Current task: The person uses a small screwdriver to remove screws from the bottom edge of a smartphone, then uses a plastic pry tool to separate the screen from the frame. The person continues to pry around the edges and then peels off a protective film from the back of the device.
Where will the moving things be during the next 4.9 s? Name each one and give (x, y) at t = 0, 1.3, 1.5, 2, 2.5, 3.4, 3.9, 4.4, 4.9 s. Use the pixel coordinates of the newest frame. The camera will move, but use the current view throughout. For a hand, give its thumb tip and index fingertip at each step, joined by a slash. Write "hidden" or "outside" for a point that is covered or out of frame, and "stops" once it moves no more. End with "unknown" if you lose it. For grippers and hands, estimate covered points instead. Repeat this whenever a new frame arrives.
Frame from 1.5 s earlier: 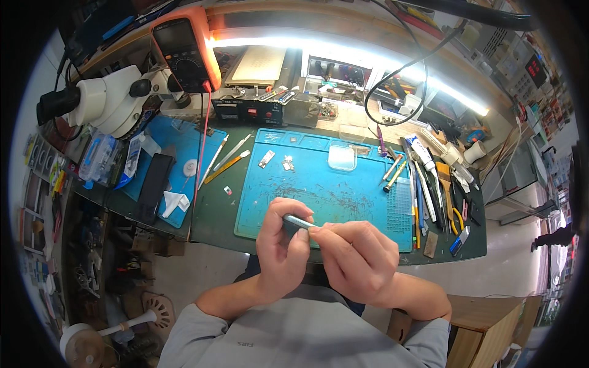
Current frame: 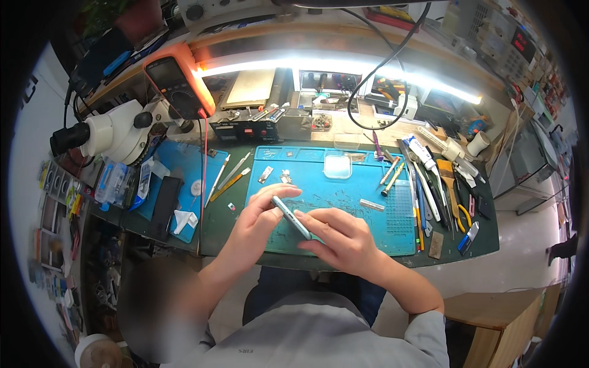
light green smartphone: (292, 218) (285, 215) (285, 215) (286, 214) (287, 213) stops
left hand: (274, 212)/(295, 192) (281, 220)/(289, 180) (284, 223)/(287, 179) (287, 230)/(287, 176) (288, 228)/(286, 175) (283, 227)/(281, 171) (288, 230)/(274, 168) (288, 233)/(274, 171) (280, 233)/(276, 171)
right hand: (301, 245)/(297, 216) (292, 245)/(292, 213) (292, 246)/(293, 212) (292, 244)/(292, 210) (292, 241)/(292, 209) (294, 236)/(293, 203) stops

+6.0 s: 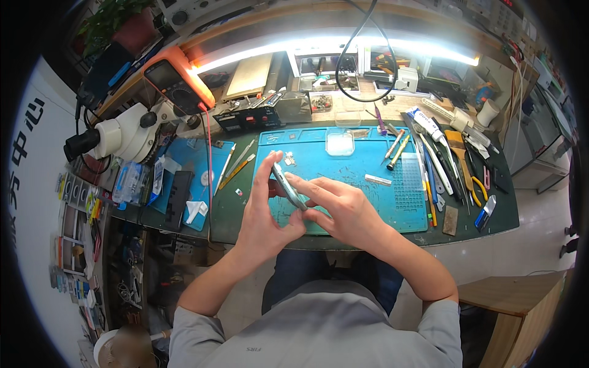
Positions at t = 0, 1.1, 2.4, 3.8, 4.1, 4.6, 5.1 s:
left hand: (292, 216)/(273, 153) (301, 212)/(276, 152) (302, 208)/(276, 152) (314, 219)/(283, 170) (315, 221)/(287, 172) (315, 221)/(292, 174) (286, 191)/(287, 151)
right hand: (309, 215)/(288, 179) (305, 196)/(311, 192) (310, 196)/(314, 190) (312, 197)/(316, 190) (311, 197)/(317, 190) (313, 197)/(320, 190) (307, 206)/(313, 200)

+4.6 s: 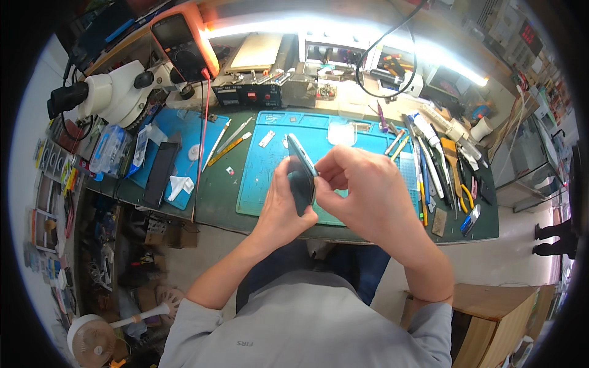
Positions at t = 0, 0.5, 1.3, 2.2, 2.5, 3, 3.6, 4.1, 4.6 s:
light green smartphone: (301, 173) (299, 171) (313, 199) (319, 160) stops
left hand: (309, 209)/(291, 157) (292, 173)/(295, 132) (308, 245)/(334, 239) (306, 212)/(311, 158) (301, 208)/(310, 155) (307, 202)/(313, 153) (308, 192)/(310, 144) (307, 186)/(309, 121) (306, 182)/(310, 118)
right hand: (322, 182)/(329, 176) (316, 191)/(323, 185) (318, 172)/(303, 174) (307, 161)/(327, 114) (307, 159)/(328, 114) (303, 163)/(327, 115) (302, 165)/(327, 115) (305, 164)/(323, 115) (304, 164)/(320, 114)

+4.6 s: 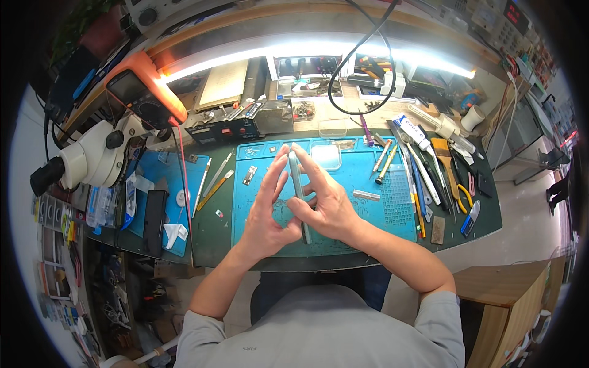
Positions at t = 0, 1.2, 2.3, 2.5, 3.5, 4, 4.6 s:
light green smartphone: (299, 196) (299, 203) (299, 202) (316, 184) (319, 195) (325, 202) (322, 204)
left hand: (294, 219)/(286, 156) (286, 198)/(269, 145) (281, 180)/(276, 144) (308, 194)/(286, 153) (313, 245)/(302, 197) (314, 248)/(302, 203) (311, 246)/(294, 199)
right hand: (288, 203)/(297, 145) (293, 207)/(293, 153) (294, 209)/(290, 154) (314, 185)/(320, 136) (318, 230)/(315, 160) (322, 238)/(316, 171) (314, 244)/(304, 181)

